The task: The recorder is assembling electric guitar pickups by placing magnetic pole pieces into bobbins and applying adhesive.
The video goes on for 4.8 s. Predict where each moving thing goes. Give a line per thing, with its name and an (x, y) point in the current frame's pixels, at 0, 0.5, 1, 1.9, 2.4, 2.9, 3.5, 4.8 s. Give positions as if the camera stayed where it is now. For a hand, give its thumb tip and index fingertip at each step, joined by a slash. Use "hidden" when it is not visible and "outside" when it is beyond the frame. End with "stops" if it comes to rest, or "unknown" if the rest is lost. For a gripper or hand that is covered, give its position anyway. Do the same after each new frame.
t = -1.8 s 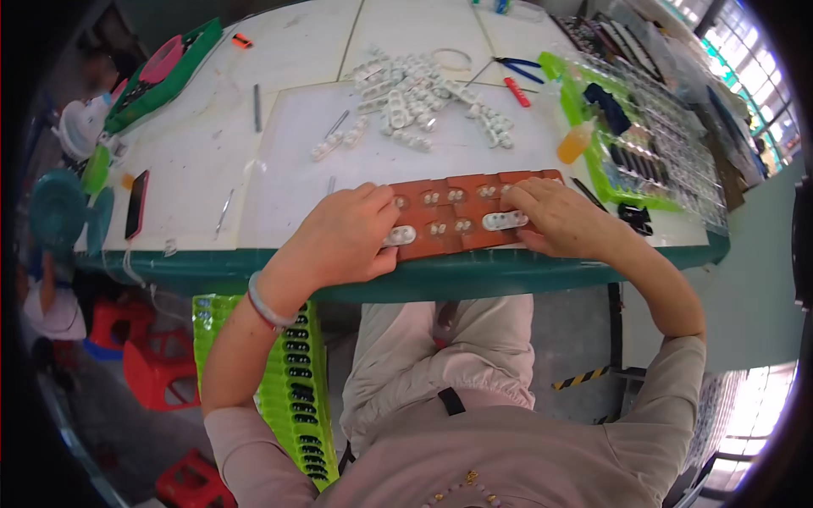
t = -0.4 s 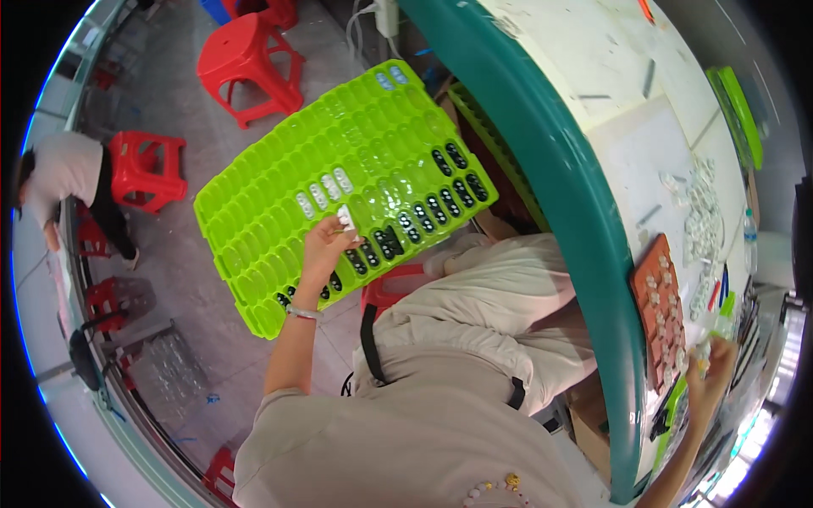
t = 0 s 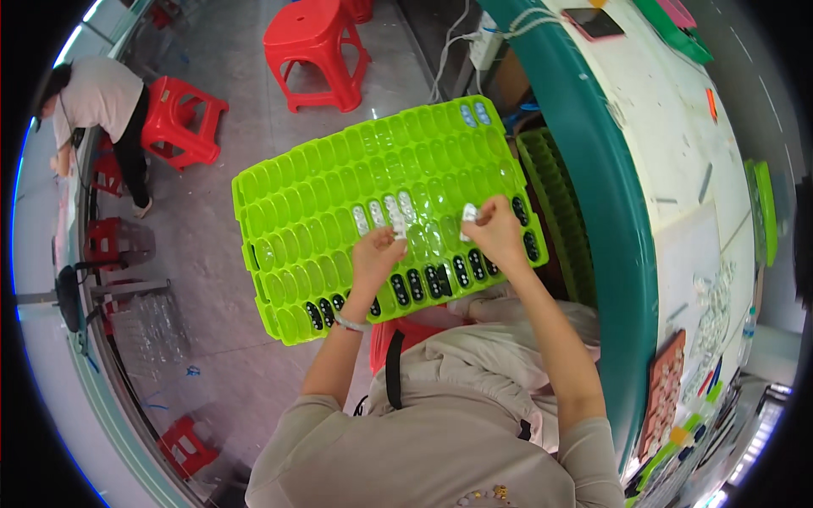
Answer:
white pickup bobbin: (399, 226) (400, 242) (399, 239) (420, 197) stops
white pickup bobbin: (467, 221) (440, 197) stops
white pickup bobbin: hidden hidden hidden hidden hidden hidden (664, 430) (528, 159)
white pickup bobbin: hidden hidden hidden hidden hidden hidden (649, 441) (665, 465)
left hand: (404, 242)/(395, 233) (405, 260)/(396, 247) (409, 257)/(398, 244) (431, 209)/(399, 182) (419, 219)/(404, 197) (442, 216)/(440, 202) (660, 425)/(670, 416) (522, 179)/(535, 159)
right hand: (467, 224)/(487, 213) (438, 203)/(452, 189) (425, 188)/(424, 185) (529, 205)/(538, 197) (506, 187)/(516, 181) (496, 180)/(499, 176) (578, 470)/(584, 467) (649, 460)/(665, 463)

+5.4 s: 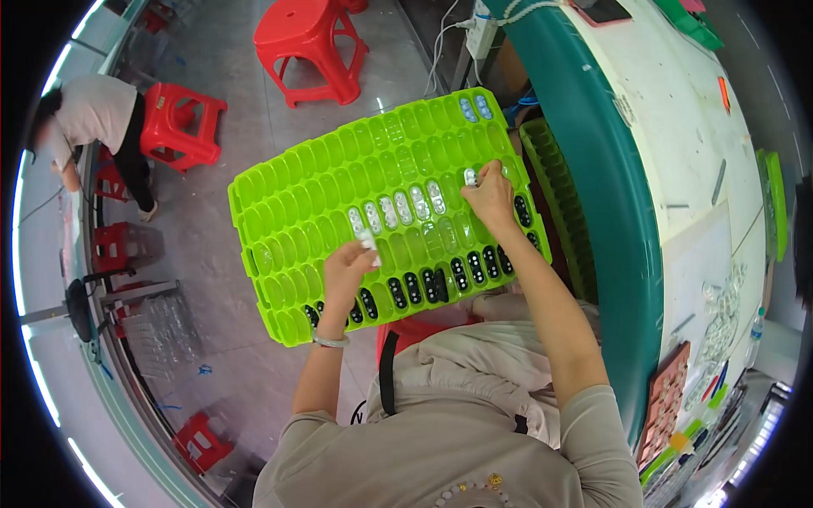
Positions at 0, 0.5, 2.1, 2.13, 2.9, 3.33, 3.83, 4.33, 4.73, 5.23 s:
white pickup bobbin: (368, 248) (445, 184) hidden hidden hidden hidden (465, 199) stops
black pickup bobbin: hidden hidden hidden hidden hidden outside (666, 446) (658, 435) (648, 437) (653, 389)
black pickup bobbin: hidden hidden hidden hidden hidden (634, 505) (668, 457) (664, 453) (656, 450) (651, 445)
black pickup bobbin: hidden hidden hidden hidden hidden (669, 475) (661, 423) (661, 405) (655, 411) (657, 370)
black pickup bobbin: hidden hidden hidden hidden hidden (665, 480) (656, 429) (656, 410) (649, 415) (651, 376)
left hand: (372, 253)/(371, 245) (457, 197)/(428, 171) (634, 467)/(648, 467) (631, 475)/(645, 476) (624, 479)/(629, 482) (658, 487)/(665, 476) (647, 449)/(653, 434) (649, 433)/(652, 418) (637, 441)/(651, 425) (640, 392)/(653, 379)
right hand: (468, 188)/(484, 176) (484, 223)/(498, 224) (617, 487)/(633, 491) (617, 486)/(633, 489) (618, 505)/outside outside/(649, 495) (662, 449)/(681, 428) (666, 454)/(666, 417) (662, 457)/(661, 418) (634, 455)/(653, 423)

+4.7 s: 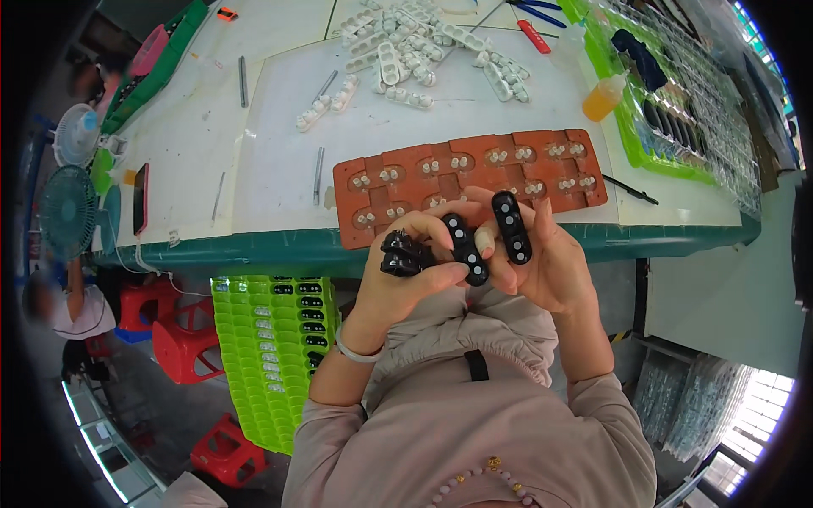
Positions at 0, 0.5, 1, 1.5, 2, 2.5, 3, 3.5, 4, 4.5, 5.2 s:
black pickup bobbin: (465, 249) (360, 254) (348, 225) (375, 216) (386, 212) (379, 217) stops
black pickup bobbin: (512, 227) (502, 234) (493, 215) (468, 189) (452, 203) stops
black pickup bobbin: (403, 248) (309, 269) (297, 252) (340, 241) (348, 237) (336, 284) (460, 278) (506, 265) (456, 195) (512, 196) (505, 184)
black pickup bobbin: (400, 263) (309, 284) (302, 262) (348, 249) (356, 244) (347, 291) (469, 279) (514, 270) (542, 244) (567, 234) (575, 186)
left hand: (461, 273)/(445, 242) (365, 270)/(349, 253) (347, 244)/(329, 228) (384, 232)/(370, 212) (379, 230)/(366, 203) (327, 294)/(350, 248) (460, 305)/(454, 264) (500, 289)/(496, 253) (447, 214)/(438, 176) (500, 213)/(506, 187) (492, 202)/(491, 173)
right hand: (550, 203)/(474, 197) (503, 270)/(476, 213) (506, 207)/(492, 189) (480, 211)/(472, 178) (573, 266)/(572, 231) unknown

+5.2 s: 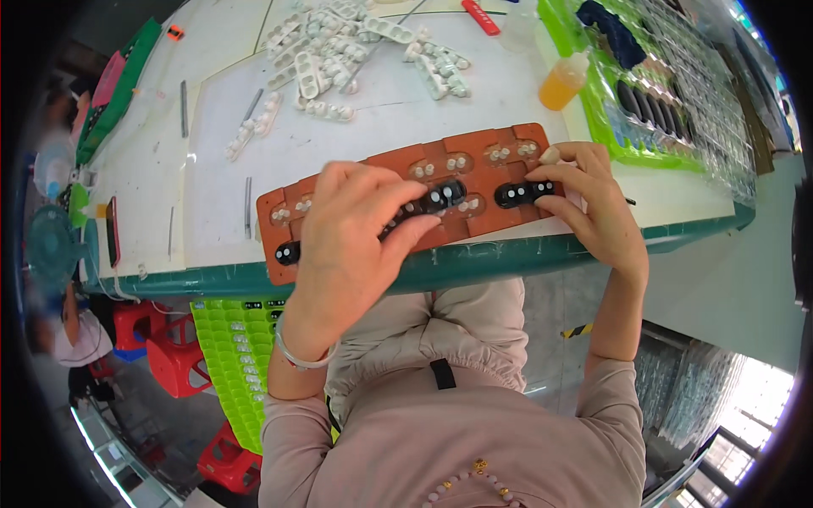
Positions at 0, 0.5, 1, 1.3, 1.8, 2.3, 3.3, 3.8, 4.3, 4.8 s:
black pickup bobbin: (432, 202) (455, 202) stops
clear glue bottle with green nozzle: (518, 30) (518, 30) (518, 30) (518, 30) (520, 22) outside (480, 145) (343, 291) (313, 269) (306, 268)
left hand: (420, 223)/(413, 192) (452, 231)/(447, 191) (216, 150)/(228, 149) (363, 68)/(348, 50) (407, 22)/(394, 21) (372, 39)/(348, 30) (170, 121)/(169, 115) (172, 117)/(175, 117) (181, 114)/(183, 116) (179, 117)/(181, 120)
right hand: (550, 205)/(542, 174) (579, 209)/(582, 175) (606, 169)/(623, 134) (624, 73)/(632, 42) (540, 51)/(516, 26) (696, 10)/outside (582, 162)/(536, 113) (353, 348)/(393, 258) (345, 301)/(388, 227) (336, 296)/(386, 228)

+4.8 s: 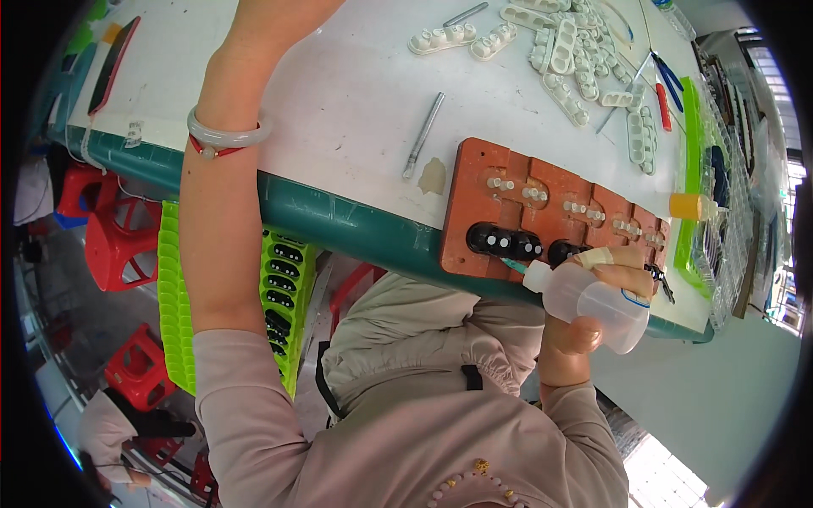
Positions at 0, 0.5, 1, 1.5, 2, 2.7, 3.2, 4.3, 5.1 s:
clear glue bottle with green nozzle: (592, 305) (623, 327) (614, 315) (643, 332) (636, 317) (650, 314) (649, 310) (677, 324) (671, 313)
right hand: (577, 333)/(598, 270) (609, 351)/(628, 289) (580, 364)/(616, 288) (639, 365)/(646, 304) (614, 338)/(635, 293) (641, 329)/(645, 286) (635, 326)/(644, 283) (673, 337)/(669, 298) (652, 318)/(667, 292)

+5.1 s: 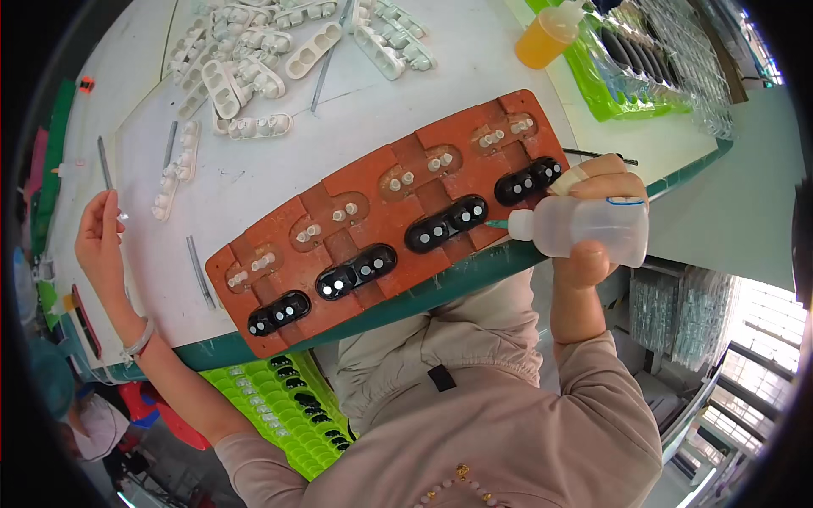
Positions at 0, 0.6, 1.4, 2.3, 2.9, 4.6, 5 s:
clear glue bottle with green nozzle: (587, 229) (624, 214) (644, 196) (684, 196) (672, 101) (693, 151) (693, 151)
thin flat metal tool: hidden hidden hidden hidden (134, 317) (468, 295) (535, 167)
left hand: (110, 201)/(111, 193) (112, 202)/(112, 195) (111, 204)/(112, 197) (115, 196)/(115, 189) (84, 292)/(79, 286) (492, 295)/(492, 270) (529, 187)/(533, 165)
right hand: (558, 253)/(578, 187) (639, 224)/(624, 171) (663, 197)/(644, 160) (703, 241)/(696, 162) (658, 108)/(672, 99) (536, 274)/(553, 247) (558, 208)/(565, 187)

